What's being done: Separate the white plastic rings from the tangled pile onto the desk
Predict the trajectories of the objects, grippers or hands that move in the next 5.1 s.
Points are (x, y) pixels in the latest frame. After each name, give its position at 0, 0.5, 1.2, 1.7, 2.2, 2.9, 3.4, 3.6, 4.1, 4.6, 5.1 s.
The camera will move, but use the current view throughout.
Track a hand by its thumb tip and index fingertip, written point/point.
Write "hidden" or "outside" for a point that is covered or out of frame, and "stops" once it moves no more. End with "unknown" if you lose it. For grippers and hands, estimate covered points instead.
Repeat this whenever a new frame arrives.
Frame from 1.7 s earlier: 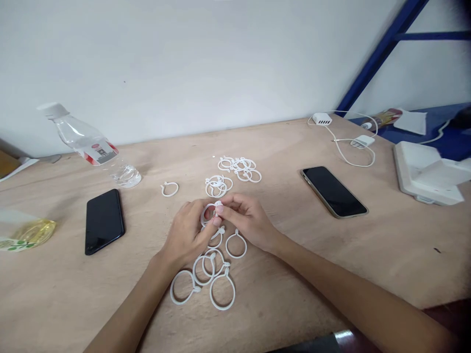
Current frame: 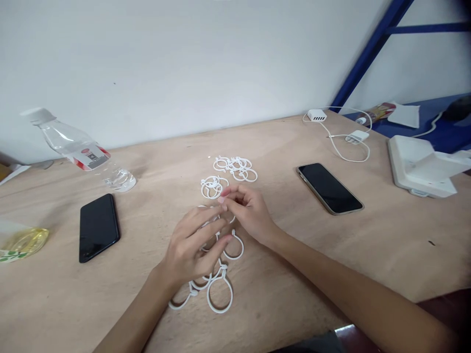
white plastic ring: (219, 204) (210, 219) (207, 215) hidden hidden hidden hidden hidden hidden hidden hidden
white plastic ring: hidden hidden hidden (218, 194) (211, 200) (204, 209) (210, 205) (211, 206) (213, 208) (210, 202) (206, 210)
white plastic ring: hidden hidden hidden hidden (203, 202) (195, 207) (202, 206) (201, 207) (188, 215) (188, 205) (185, 199)
left hand: (226, 234)/(231, 223) (216, 217)/(211, 227) (213, 213)/(213, 199) (215, 215)/(219, 213) (215, 212)/(206, 193) (203, 205)/(204, 199) (207, 204)/(204, 196) (210, 206)/(214, 202) (206, 206)/(209, 220) (180, 194)/(185, 199) (199, 203)/(206, 210)
right hand: (219, 198)/(220, 197) (211, 210)/(211, 214) (224, 205)/(221, 210) (226, 200)/(225, 202) (214, 201)/(216, 209) (205, 215)/(206, 214) (213, 209)/(214, 214) (211, 208)/(211, 215) (211, 204)/(210, 211) (214, 198)/(216, 202) (206, 215)/(208, 220)

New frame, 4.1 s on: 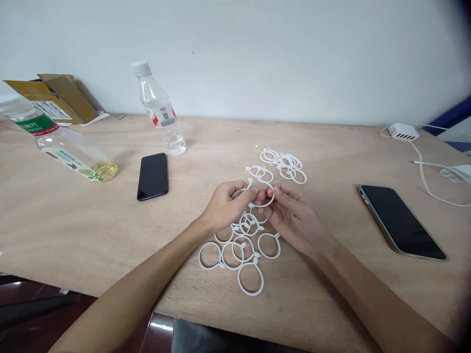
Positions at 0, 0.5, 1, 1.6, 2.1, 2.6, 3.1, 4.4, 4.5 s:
white plastic ring: (263, 194) (262, 188) (253, 194) (255, 203) (252, 214) (263, 216) (263, 216) hidden hidden
white plastic ring: (241, 192) (236, 183) (238, 177) (238, 177) (237, 176) (254, 186) (251, 200) hidden hidden
white plastic ring: hidden (257, 172) (257, 172) (257, 172) (257, 172) (257, 172) (257, 172) (262, 181) (260, 180)
left hand: (258, 190)/(256, 204) (231, 171)/(231, 178) (250, 185)/(251, 194) (266, 204)/(253, 210) (236, 179)/(238, 169) (246, 187)/(247, 188) (257, 203)/(248, 206) (269, 183)/(265, 176) (266, 183)/(263, 178)
right hand: (270, 189)/(266, 195) (273, 185)/(273, 190) (262, 197)/(260, 203) (262, 192)/(260, 205) (258, 202)/(256, 212) (268, 189)/(263, 188) (262, 194)/(253, 197) (267, 180)/(260, 184) (269, 178)/(261, 186)

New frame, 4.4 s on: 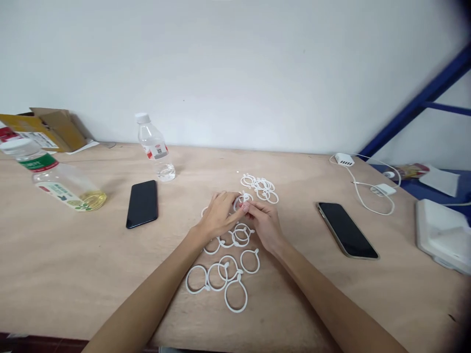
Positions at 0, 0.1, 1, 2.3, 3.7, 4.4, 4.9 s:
white plastic ring: (241, 203) (240, 203) (228, 218) hidden hidden hidden hidden
white plastic ring: hidden hidden (243, 195) (233, 204) (234, 206) (234, 211) hidden
white plastic ring: hidden hidden hidden hidden hidden (246, 194) (227, 185)
left hand: (246, 205)/(244, 199) (244, 205)/(242, 201) (234, 203)/(236, 209) (227, 192)/(227, 208) (235, 203)/(231, 212) (227, 187)/(229, 186) (225, 177)/(229, 184)
right hand: (244, 203)/(240, 206) (246, 201)/(240, 207) (243, 200)/(241, 201) (236, 199)/(231, 196) (244, 194)/(244, 206) (250, 188)/(248, 195) (233, 181)/(231, 188)

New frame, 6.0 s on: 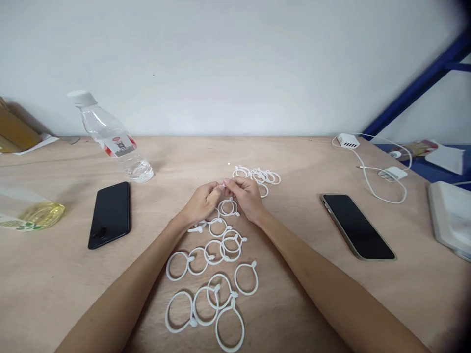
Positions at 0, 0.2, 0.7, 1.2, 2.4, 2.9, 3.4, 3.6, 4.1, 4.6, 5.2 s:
white plastic ring: (224, 187) (224, 187) (229, 205) (232, 202) hidden hidden hidden hidden hidden hidden hidden
white plastic ring: hidden hidden (256, 177) (221, 184) (220, 183) (220, 190) stops
left hand: (223, 186)/(224, 197) (223, 186)/(224, 198) (232, 203)/(238, 197) (219, 177)/(221, 188) (215, 177)/(221, 189) (213, 180)/(221, 187) (211, 176)/(214, 175) (209, 176)/(211, 176) (210, 167)/(221, 184) (212, 180)/(217, 189) (214, 185)/(221, 183)
right hand: (224, 179)/(225, 193) (228, 176)/(228, 191) (259, 189)/(260, 189) (225, 178)/(223, 182) (218, 172)/(221, 185) (231, 179)/(227, 176) (227, 184)/(219, 183) (225, 177)/(222, 180) (218, 172)/(217, 175) (214, 174)/(217, 184) (230, 170)/(232, 170)

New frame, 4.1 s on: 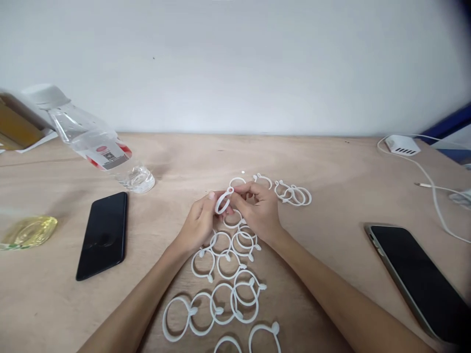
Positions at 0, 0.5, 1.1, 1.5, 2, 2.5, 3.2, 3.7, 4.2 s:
white plastic ring: (238, 184) (238, 184) (238, 184) (222, 192) (214, 201) (219, 202) hidden hidden hidden
white plastic ring: (263, 183) (263, 183) (263, 183) (263, 183) (263, 183) (262, 181) (222, 196) (212, 204) (221, 201)
left hand: (221, 190)/(234, 207) (223, 203)/(229, 213) (225, 208)/(233, 205) (221, 194)/(217, 180) (217, 196)/(219, 200) (225, 201)/(228, 195) (228, 198)/(228, 190) (223, 202)/(220, 206) (219, 196)/(223, 196)
right hand: (230, 192)/(229, 196) (225, 196)/(229, 208) (246, 185)/(248, 185) (231, 197)/(230, 195) (221, 199)/(224, 206) (250, 181)/(253, 175) (225, 189)/(227, 190) (219, 197)/(216, 197) (227, 191)/(223, 191)

